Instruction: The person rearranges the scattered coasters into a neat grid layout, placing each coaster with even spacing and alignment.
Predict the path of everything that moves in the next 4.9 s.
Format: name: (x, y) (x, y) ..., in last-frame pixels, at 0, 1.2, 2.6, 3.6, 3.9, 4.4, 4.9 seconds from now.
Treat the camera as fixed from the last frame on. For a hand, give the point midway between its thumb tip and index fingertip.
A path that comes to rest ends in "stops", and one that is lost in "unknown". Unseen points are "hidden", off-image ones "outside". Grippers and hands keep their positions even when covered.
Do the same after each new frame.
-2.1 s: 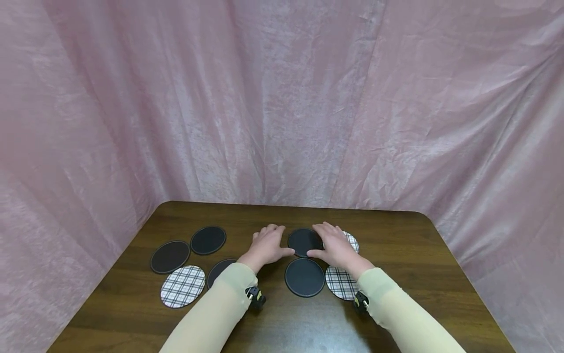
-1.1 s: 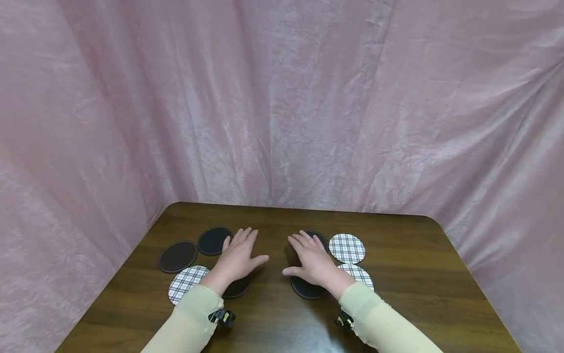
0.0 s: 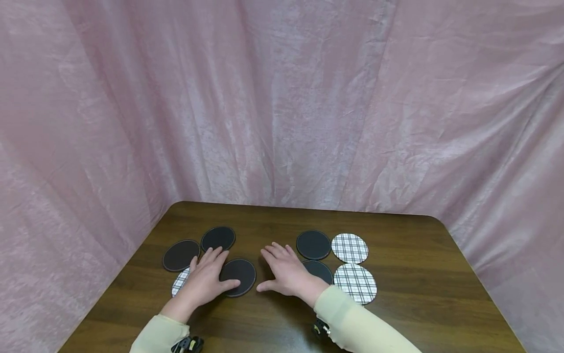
dark brown round coaster: (237, 277) (236, 278) (238, 277) (242, 273) (250, 269) (267, 264) (271, 267)
left hand: (232, 266) (227, 281) (226, 280) (230, 276) (239, 271) (256, 265) (260, 268)
right hand: (257, 269) (247, 278) (245, 276) (250, 275) (258, 269) (274, 265) (278, 268)

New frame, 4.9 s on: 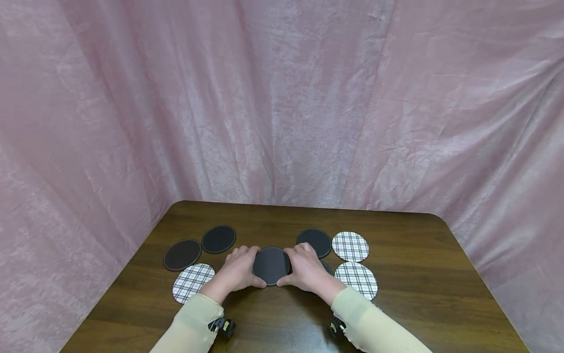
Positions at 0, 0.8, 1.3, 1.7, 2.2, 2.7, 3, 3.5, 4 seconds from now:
left hand: (261, 267) (262, 268) (263, 269) (265, 270) (266, 271) (266, 270) (266, 271) (259, 261) (242, 248)

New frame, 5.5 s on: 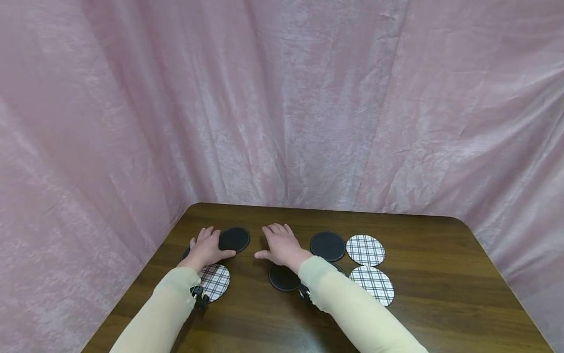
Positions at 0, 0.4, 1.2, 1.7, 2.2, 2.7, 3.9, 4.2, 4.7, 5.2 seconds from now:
black round coaster: (234, 240) (234, 241) (246, 245) (247, 246) (249, 249) (250, 253) (251, 247) (259, 244) (274, 238) (285, 235)
left hand: (225, 241) (225, 242) (237, 248) (237, 249) (239, 252) (239, 255) (241, 251) (247, 247) (263, 241) (274, 239)

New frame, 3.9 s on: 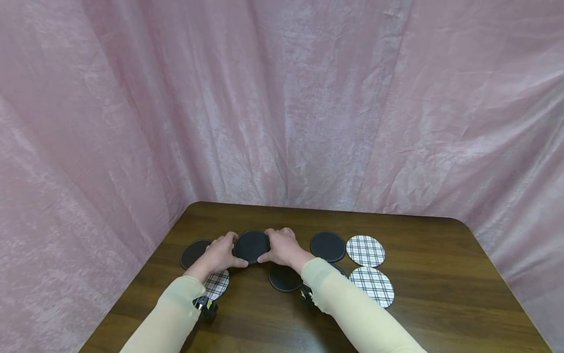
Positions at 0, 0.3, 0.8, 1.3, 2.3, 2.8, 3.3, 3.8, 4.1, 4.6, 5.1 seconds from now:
black round coaster: (251, 247) (258, 244) (274, 238) (285, 235) (292, 237) stops
left hand: (240, 250) (247, 246) (263, 241) (274, 238) (282, 238) stops
right hand: (260, 245) (266, 242) (282, 238) (293, 236) (300, 238) (301, 240) (301, 240) (301, 242) (301, 242) (299, 241) (287, 240)

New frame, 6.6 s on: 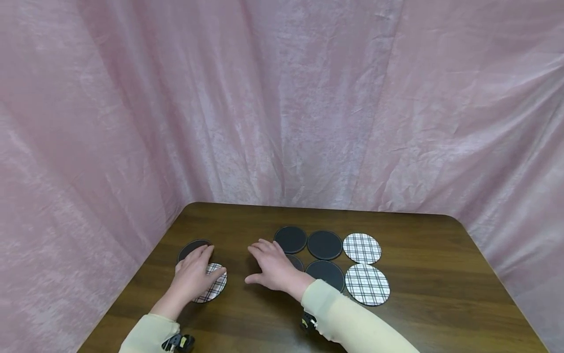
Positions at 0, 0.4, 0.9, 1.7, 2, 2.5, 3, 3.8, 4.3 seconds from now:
left hand: (218, 257) (208, 267) (200, 282) (197, 289) (197, 289) (199, 291) (202, 290) (206, 288) (211, 284)
right hand: (245, 263) (237, 270) (229, 280) (225, 284) (224, 286) (223, 286) (224, 285) (227, 282) (231, 278)

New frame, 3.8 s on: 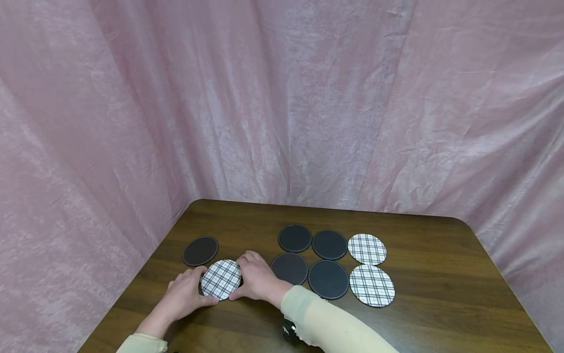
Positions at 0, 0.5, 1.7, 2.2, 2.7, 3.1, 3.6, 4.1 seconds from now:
white plaid round coaster: (221, 279) (225, 276) (252, 260) (251, 262) stops
left hand: (211, 284) (215, 280) (241, 263) (241, 264) stops
right hand: (231, 279) (235, 275) (260, 261) (260, 262) (260, 265) (264, 262) unknown

